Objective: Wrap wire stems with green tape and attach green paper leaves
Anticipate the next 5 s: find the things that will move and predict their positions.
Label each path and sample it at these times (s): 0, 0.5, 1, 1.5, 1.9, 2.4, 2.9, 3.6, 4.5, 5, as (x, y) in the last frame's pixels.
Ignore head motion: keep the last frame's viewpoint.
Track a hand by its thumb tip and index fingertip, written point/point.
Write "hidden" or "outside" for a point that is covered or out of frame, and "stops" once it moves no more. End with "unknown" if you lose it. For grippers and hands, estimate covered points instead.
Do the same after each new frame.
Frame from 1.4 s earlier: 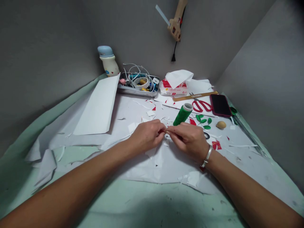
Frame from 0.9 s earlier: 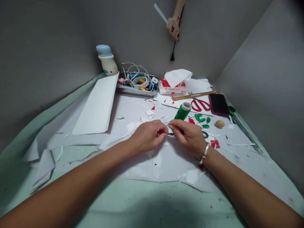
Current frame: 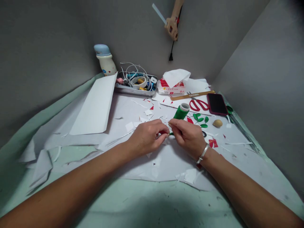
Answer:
green thread-wrapped paper leaf strip: (171, 134) (172, 134) (171, 134) (171, 134) (171, 134) (171, 133) (173, 135) (165, 126) (169, 134) (168, 120)
left hand: (166, 135)/(167, 135) (166, 135)/(168, 136) (166, 134)/(168, 135) (166, 134)/(168, 135) (165, 134)/(167, 135) (165, 133)/(169, 134) (164, 133)/(168, 136) (158, 125)/(163, 126) (159, 130)/(163, 132) (159, 121)/(162, 121)
right hand: (174, 127)/(168, 127) (174, 127)/(168, 128) (174, 127)/(168, 128) (174, 127)/(169, 127) (174, 127)/(168, 126) (172, 126)/(168, 127) (170, 124)/(168, 128) (169, 129)/(165, 129) (171, 126)/(167, 127) (165, 137)/(161, 137)

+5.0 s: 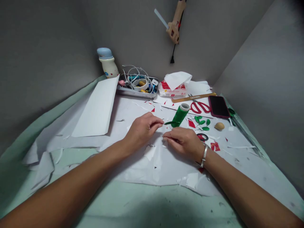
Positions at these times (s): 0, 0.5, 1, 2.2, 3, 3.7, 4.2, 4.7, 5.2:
green thread-wrapped paper leaf strip: (170, 123) (176, 130) (172, 138) (167, 123) (166, 123) (167, 124) (176, 132) (173, 140) (167, 128)
left hand: (160, 124)/(164, 124) (166, 129)/(169, 131) (161, 134)/(165, 136) (157, 124)/(161, 126) (156, 124)/(159, 126) (158, 125)/(160, 127) (167, 132)/(169, 134) (163, 137)/(167, 139) (157, 129)/(161, 130)
right hand: (167, 140)/(163, 140) (171, 130)/(167, 131) (172, 128)/(169, 129) (165, 139)/(162, 139) (166, 137)/(163, 138) (165, 140)/(162, 140) (171, 131)/(167, 133) (173, 129)/(169, 130) (167, 137)/(164, 137)

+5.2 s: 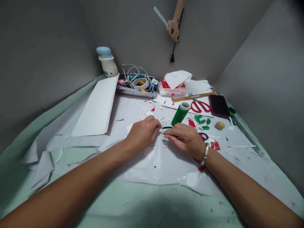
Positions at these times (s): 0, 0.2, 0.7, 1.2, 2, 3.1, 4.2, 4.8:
green thread-wrapped paper leaf strip: (167, 127) (174, 140) (167, 127) (172, 123) (169, 122) (169, 135) (172, 122) (171, 120)
left hand: (157, 128)/(161, 129) (164, 137)/(168, 140) (157, 128)/(160, 130) (162, 124)/(165, 126) (159, 125)/(162, 126) (160, 133)/(163, 135) (163, 125)/(165, 126) (161, 123)/(163, 125)
right hand: (167, 136)/(164, 136) (173, 126)/(170, 127) (168, 136)/(164, 136) (167, 136)/(163, 137) (166, 140)/(162, 139) (171, 131)/(167, 132) (167, 134)/(163, 136) (175, 126)/(172, 115)

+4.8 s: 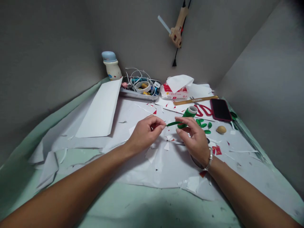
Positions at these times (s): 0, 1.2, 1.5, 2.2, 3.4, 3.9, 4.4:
green thread-wrapped paper leaf strip: (173, 124) (176, 128) (178, 126) (180, 126) (173, 124) (168, 136) (168, 130)
left hand: (164, 126)/(165, 128) (166, 132)/(169, 125) (168, 135)/(170, 126) (163, 132)/(167, 125) (164, 130)/(166, 131) (163, 136)/(165, 138) (159, 132)/(162, 133)
right hand: (178, 130)/(174, 119) (170, 131)/(169, 135) (174, 128)/(173, 133) (177, 126)/(175, 129) (166, 138)/(163, 139) (171, 137)/(168, 137) (171, 137)/(167, 136)

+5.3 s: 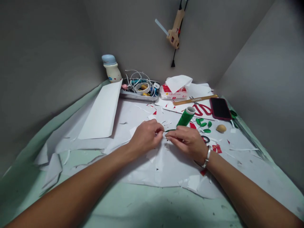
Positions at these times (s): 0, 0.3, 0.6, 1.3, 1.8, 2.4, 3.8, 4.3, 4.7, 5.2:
green thread-wrapped paper leaf strip: (170, 130) (177, 143) (172, 123) (173, 124) (178, 142) (176, 142) (174, 141) (169, 128) (178, 137) (173, 141)
left hand: (160, 133)/(163, 135) (167, 140)/(172, 143) (162, 127)/(164, 129) (164, 128)/(166, 131) (169, 140)/(172, 143) (165, 140)/(170, 143) (164, 140)/(168, 143) (160, 131)/(162, 133) (167, 138)/(170, 140) (163, 140)/(167, 142)
right hand: (169, 138)/(166, 138) (175, 129)/(172, 132) (169, 138)/(165, 140) (168, 139)/(165, 141) (174, 130)/(172, 132) (174, 131)/(171, 133) (174, 131)/(171, 133) (169, 140)/(165, 140) (174, 130)/(172, 133) (174, 132)/(171, 134)

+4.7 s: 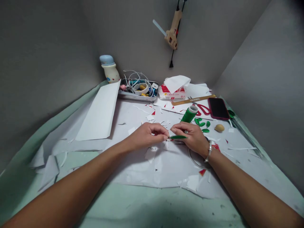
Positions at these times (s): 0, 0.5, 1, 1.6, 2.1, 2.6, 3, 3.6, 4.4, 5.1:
green thread-wrapped paper leaf strip: (177, 137) (172, 141) (170, 124) (176, 130) (174, 143) (169, 129) (177, 136) (177, 143) (177, 139) (181, 120)
left hand: (166, 138)/(169, 140) (162, 140)/(166, 142) (160, 128)/(162, 130) (166, 132)/(167, 134) (165, 140)/(169, 143) (160, 129)/(163, 131) (167, 134)/(170, 137) (166, 138)/(170, 142) (167, 137)/(170, 139) (176, 128)/(175, 129)
right hand: (173, 130)/(171, 132) (172, 132)/(169, 134) (167, 142)/(164, 143) (171, 136)/(167, 138) (173, 132)/(170, 134) (166, 141)/(164, 142) (173, 130)/(170, 132) (175, 128)/(173, 130) (173, 129)/(171, 131) (171, 135)/(167, 137)

